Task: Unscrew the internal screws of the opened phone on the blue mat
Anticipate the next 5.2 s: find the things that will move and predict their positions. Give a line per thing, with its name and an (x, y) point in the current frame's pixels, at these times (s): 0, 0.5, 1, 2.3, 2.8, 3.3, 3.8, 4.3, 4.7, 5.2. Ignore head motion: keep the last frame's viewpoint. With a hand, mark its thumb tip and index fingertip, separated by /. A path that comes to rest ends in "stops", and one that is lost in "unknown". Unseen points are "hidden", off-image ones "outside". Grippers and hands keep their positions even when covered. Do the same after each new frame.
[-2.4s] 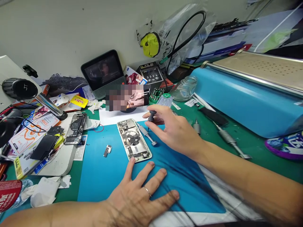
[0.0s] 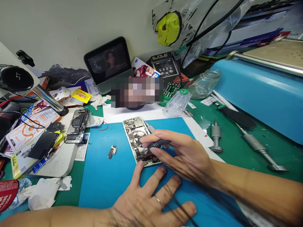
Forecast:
dark-handled precision screwdriver: (155, 144) (154, 149) (152, 151) (152, 153) (152, 154) (152, 151) (152, 150) (152, 150) (152, 149) (153, 146)
left hand: (176, 222)/(196, 205) outside/(195, 204) (173, 218)/(195, 205) (176, 220)/(195, 205) (172, 215)/(195, 205) (171, 214)/(195, 204) outside/(194, 204) (169, 211)/(195, 205) (170, 213)/(195, 204) (172, 216)/(196, 204)
right hand: (154, 149)/(152, 133) (154, 154)/(147, 139) (154, 156)/(144, 143) (151, 158)/(144, 145) (155, 158)/(144, 148) (151, 157)/(143, 142) (150, 155)/(142, 140) (153, 154)/(144, 137) (153, 156)/(147, 135) (153, 153)/(149, 130)

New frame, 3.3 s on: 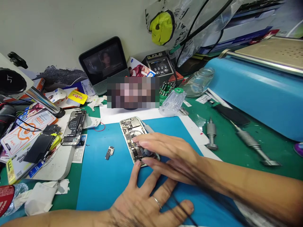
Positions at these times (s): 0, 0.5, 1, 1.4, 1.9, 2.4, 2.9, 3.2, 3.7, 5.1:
dark-handled precision screwdriver: (147, 152) (148, 150) (147, 150) (148, 150) (148, 146) (153, 142) (156, 165) (157, 164) (159, 160) (151, 148)
left hand: (169, 213)/(193, 203) outside/(191, 203) (167, 210)/(193, 203) (168, 212)/(193, 202) (170, 215)/(193, 203) (171, 217)/(193, 203) outside/(192, 201) outside/(193, 203) outside/(191, 202) (167, 216)/(183, 187)
right hand: (148, 158)/(138, 143) (147, 155)/(137, 141) (149, 154)/(139, 138) (149, 156)/(141, 136) (149, 154)/(144, 131) (150, 150)/(154, 124) (150, 169)/(143, 162) (152, 167)/(149, 157) (152, 163)/(148, 157) (148, 156)/(145, 137)

